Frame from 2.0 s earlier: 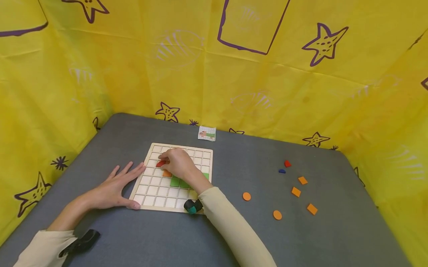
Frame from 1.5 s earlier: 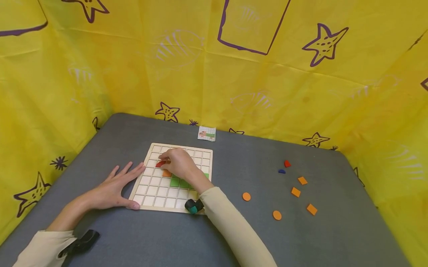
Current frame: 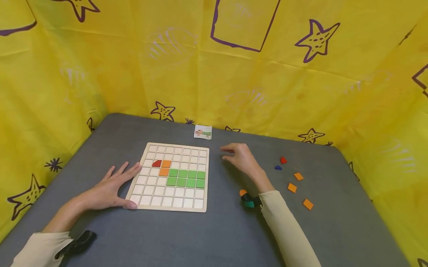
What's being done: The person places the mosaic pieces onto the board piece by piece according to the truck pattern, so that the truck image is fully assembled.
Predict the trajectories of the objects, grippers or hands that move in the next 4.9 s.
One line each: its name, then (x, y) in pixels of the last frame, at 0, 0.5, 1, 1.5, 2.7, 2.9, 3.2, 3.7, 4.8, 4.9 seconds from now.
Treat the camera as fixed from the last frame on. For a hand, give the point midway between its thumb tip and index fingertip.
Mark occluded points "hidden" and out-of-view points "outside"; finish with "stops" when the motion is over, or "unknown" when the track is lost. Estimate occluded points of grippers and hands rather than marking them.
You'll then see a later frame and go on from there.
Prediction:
red quarter-circle tile: (284, 160) (284, 160) (284, 161) (284, 161) (264, 156) (256, 157) (244, 156) (222, 153) (176, 163) (171, 164)
right hand: (219, 155) (252, 153) (276, 156) (281, 159) (264, 155) (256, 156) (242, 156) (219, 154) (171, 163) (167, 164)

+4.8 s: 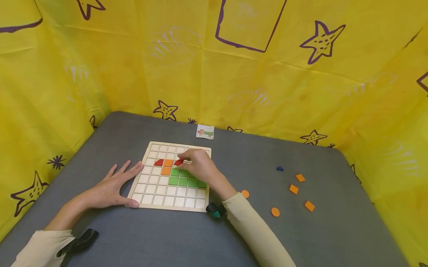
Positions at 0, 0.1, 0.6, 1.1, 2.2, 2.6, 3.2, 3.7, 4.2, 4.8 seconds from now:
red quarter-circle tile: (179, 162) (174, 163) (155, 166) (146, 170) stops
right hand: (174, 163) (170, 163) (150, 166) (141, 169) (144, 168) (149, 169) (156, 174) (170, 175) (187, 172) (207, 171)

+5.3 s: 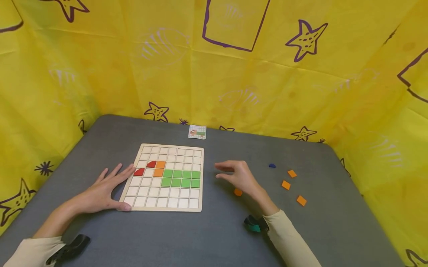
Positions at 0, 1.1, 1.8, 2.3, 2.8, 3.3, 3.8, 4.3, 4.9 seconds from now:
orange square tile: (286, 185) (286, 185) (286, 185) (286, 185) (286, 185) (286, 184) (281, 182) (270, 178) (258, 175)
right hand: (213, 172) (240, 177) (259, 179) (272, 180) (287, 183) (286, 187) (281, 184) (269, 180) (257, 177)

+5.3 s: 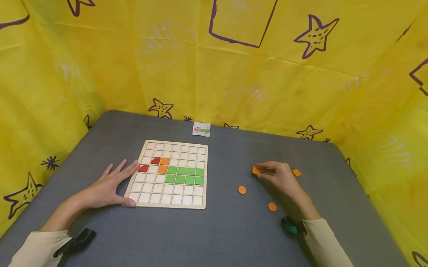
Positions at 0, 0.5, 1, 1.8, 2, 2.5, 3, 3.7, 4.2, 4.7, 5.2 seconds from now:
orange square tile: (256, 171) (246, 171) (235, 171) (222, 171) (219, 172) (209, 173) (198, 175) (181, 177) (170, 176) (163, 177) (160, 177)
right hand: (256, 172) (245, 172) (233, 172) (220, 173) (216, 173) (206, 175) (195, 176) (178, 178) (165, 178) (157, 177) (154, 178)

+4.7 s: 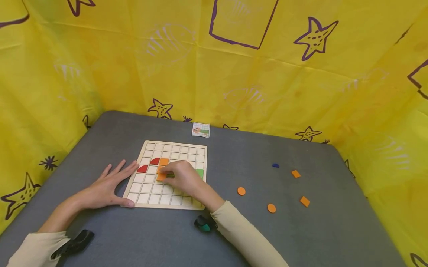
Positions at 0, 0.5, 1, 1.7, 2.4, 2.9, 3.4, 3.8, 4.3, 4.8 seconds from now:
right hand: (156, 178) (154, 179) (156, 178) (185, 170) (215, 167) (240, 166) (261, 168) (278, 169) (294, 171) (293, 171)

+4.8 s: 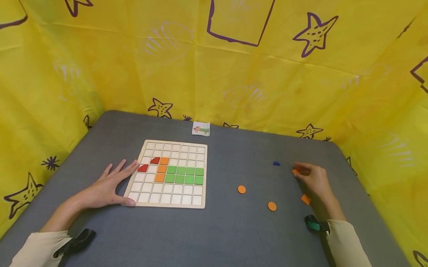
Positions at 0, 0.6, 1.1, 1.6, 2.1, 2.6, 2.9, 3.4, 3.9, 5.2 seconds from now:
orange square tile: (296, 172) (290, 171) (282, 169) (272, 169) (260, 167) (250, 166) (244, 166) (232, 166) (219, 166) (176, 173)
right hand: (294, 170) (287, 169) (279, 168) (269, 168) (257, 167) (246, 167) (239, 166) (227, 166) (213, 167) (168, 174)

